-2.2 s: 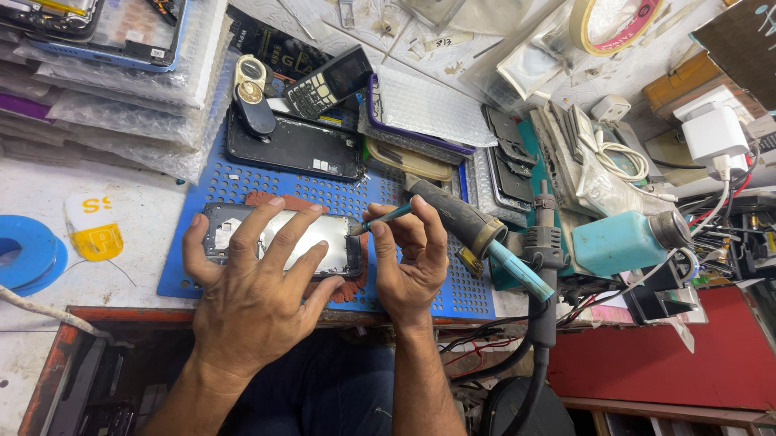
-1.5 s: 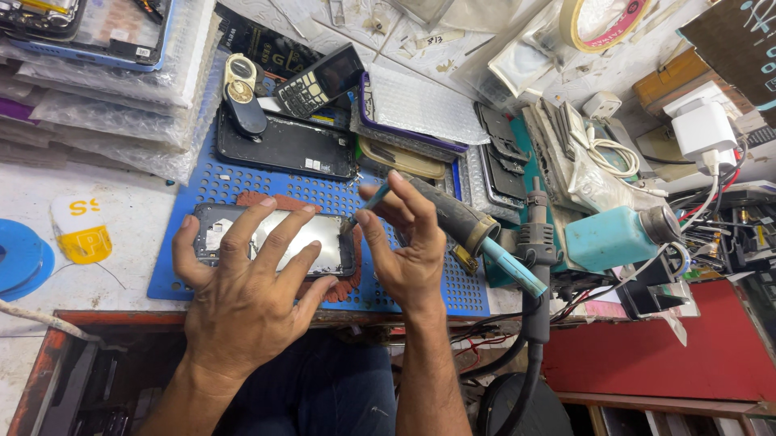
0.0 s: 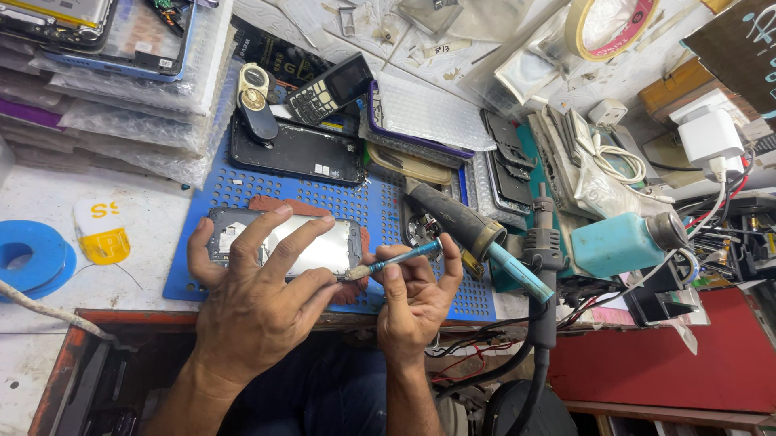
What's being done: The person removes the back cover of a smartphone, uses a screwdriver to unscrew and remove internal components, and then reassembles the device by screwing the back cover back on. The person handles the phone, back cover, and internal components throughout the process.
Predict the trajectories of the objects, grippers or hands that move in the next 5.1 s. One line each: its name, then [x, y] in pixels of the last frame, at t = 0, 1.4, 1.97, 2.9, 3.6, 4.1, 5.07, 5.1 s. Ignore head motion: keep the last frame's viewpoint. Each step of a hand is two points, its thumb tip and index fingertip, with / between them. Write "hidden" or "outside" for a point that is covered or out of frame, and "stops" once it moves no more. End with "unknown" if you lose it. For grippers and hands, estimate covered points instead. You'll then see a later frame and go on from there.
smartphone: [285, 243] [285, 243] [285, 243] [285, 243] [285, 243] [276, 245] [300, 196] [304, 195]
blue precision screwdriver: [388, 263] [315, 221] [240, 216] [223, 213] [397, 255] hidden hidden hidden
left hand: [342, 289]/[326, 288] [275, 300]/[147, 207] [274, 291]/[133, 196] [273, 288]/[139, 195] [279, 298]/[159, 196] [263, 296]/[140, 201] [242, 290]/[101, 213] [247, 290]/[110, 212]
right hand: [393, 268]/[444, 235] [315, 234]/[367, 187] [243, 233]/[270, 177] [231, 241]/[244, 183] [400, 262]/[411, 263] [315, 291]/[320, 254] [315, 221]/[324, 194] [319, 226]/[327, 199]

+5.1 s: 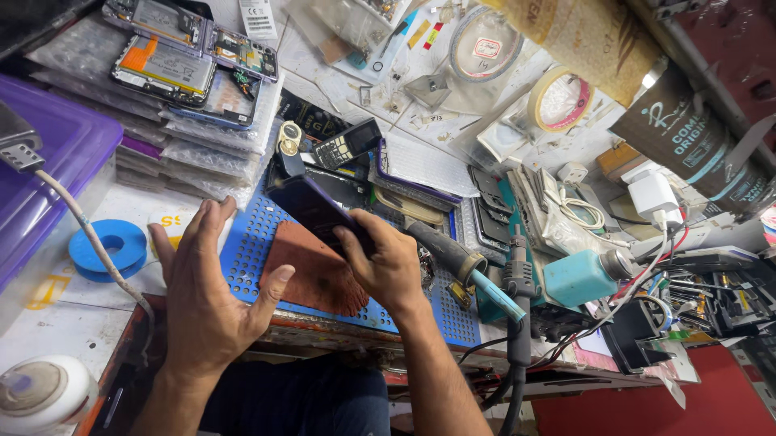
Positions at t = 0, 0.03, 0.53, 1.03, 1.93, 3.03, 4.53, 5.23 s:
smartphone: [325, 218] [329, 218] [319, 297] [323, 308] [324, 310] [290, 311] [298, 323] [292, 357]
small SIM card tray: [338, 200] [338, 200] [338, 200] [338, 200] [338, 200] hidden [331, 179] [338, 281]
left hand: [288, 269]/[212, 202] [293, 268]/[217, 201] [326, 292]/[314, 252] [335, 306]/[323, 261] [335, 309]/[325, 265] [294, 299]/[286, 265] [300, 310]/[297, 279] [292, 368]/[296, 318]
right hand: [340, 230]/[349, 210] [344, 233]/[351, 213] [351, 305]/[373, 277] [357, 317]/[367, 295] [358, 318]/[372, 291] [329, 198]/[360, 193] [320, 191]/[332, 165] [341, 288]/[347, 247]

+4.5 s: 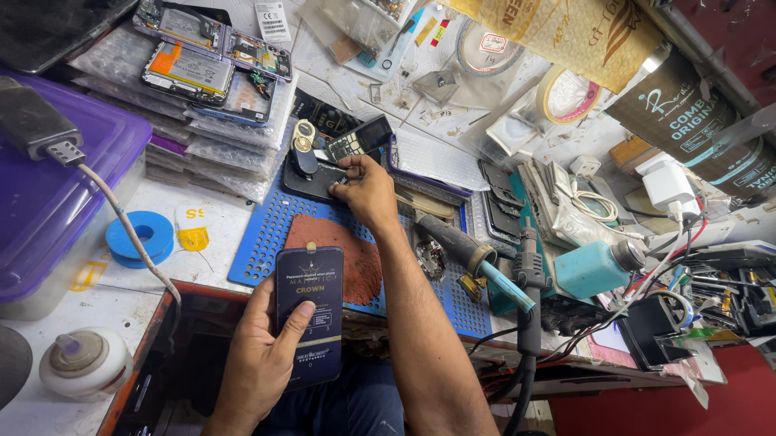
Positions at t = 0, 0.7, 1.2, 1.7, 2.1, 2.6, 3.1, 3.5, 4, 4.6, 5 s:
smartphone: [309, 317] [304, 349] [311, 368] [313, 372] [311, 375] [307, 383] [304, 390] [303, 392] [307, 395] stops
small SIM card tray: [343, 180] [347, 276] [329, 328] [328, 334] [323, 338] [325, 343] [322, 346] [323, 348] [328, 347] [330, 352] [331, 353]
left hand: [310, 303]/[308, 274] [303, 359]/[307, 312] [311, 381]/[308, 358] [308, 382]/[304, 359] [309, 383]/[305, 360] [308, 389]/[308, 364] [310, 391]/[309, 367] [309, 394]/[307, 373] [308, 395]/[309, 372] [310, 401]/[311, 378] [310, 400]/[309, 379]
right hand: [332, 192]/[344, 168] [349, 283]/[356, 244] [333, 340]/[327, 292] [331, 346]/[330, 322] [329, 346]/[327, 330] [332, 350]/[332, 336] [332, 356]/[327, 343] [337, 351]/[328, 343] [335, 362]/[319, 334] [338, 368]/[329, 348] [337, 365]/[338, 348]

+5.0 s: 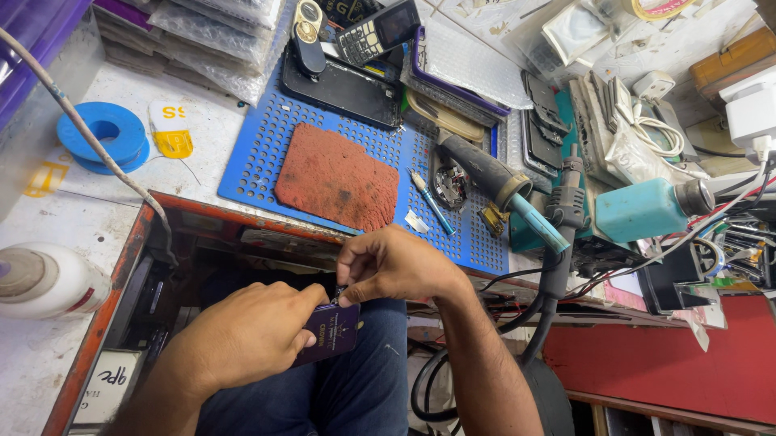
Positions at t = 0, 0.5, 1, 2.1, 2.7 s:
smartphone: [312, 335] [313, 336] [312, 336] [311, 337] [305, 364]
small SIM card tray: [338, 293] [335, 295] [336, 295] [337, 295] [343, 315]
left hand: [313, 338]/[313, 315] [314, 337]/[313, 314] [313, 338]/[313, 314] [313, 339]/[314, 315] [321, 358]/[328, 322]
right hand: [344, 303]/[346, 285] [344, 300]/[339, 282] [343, 295]/[341, 283] [345, 293]/[341, 284] [353, 328]/[345, 301]

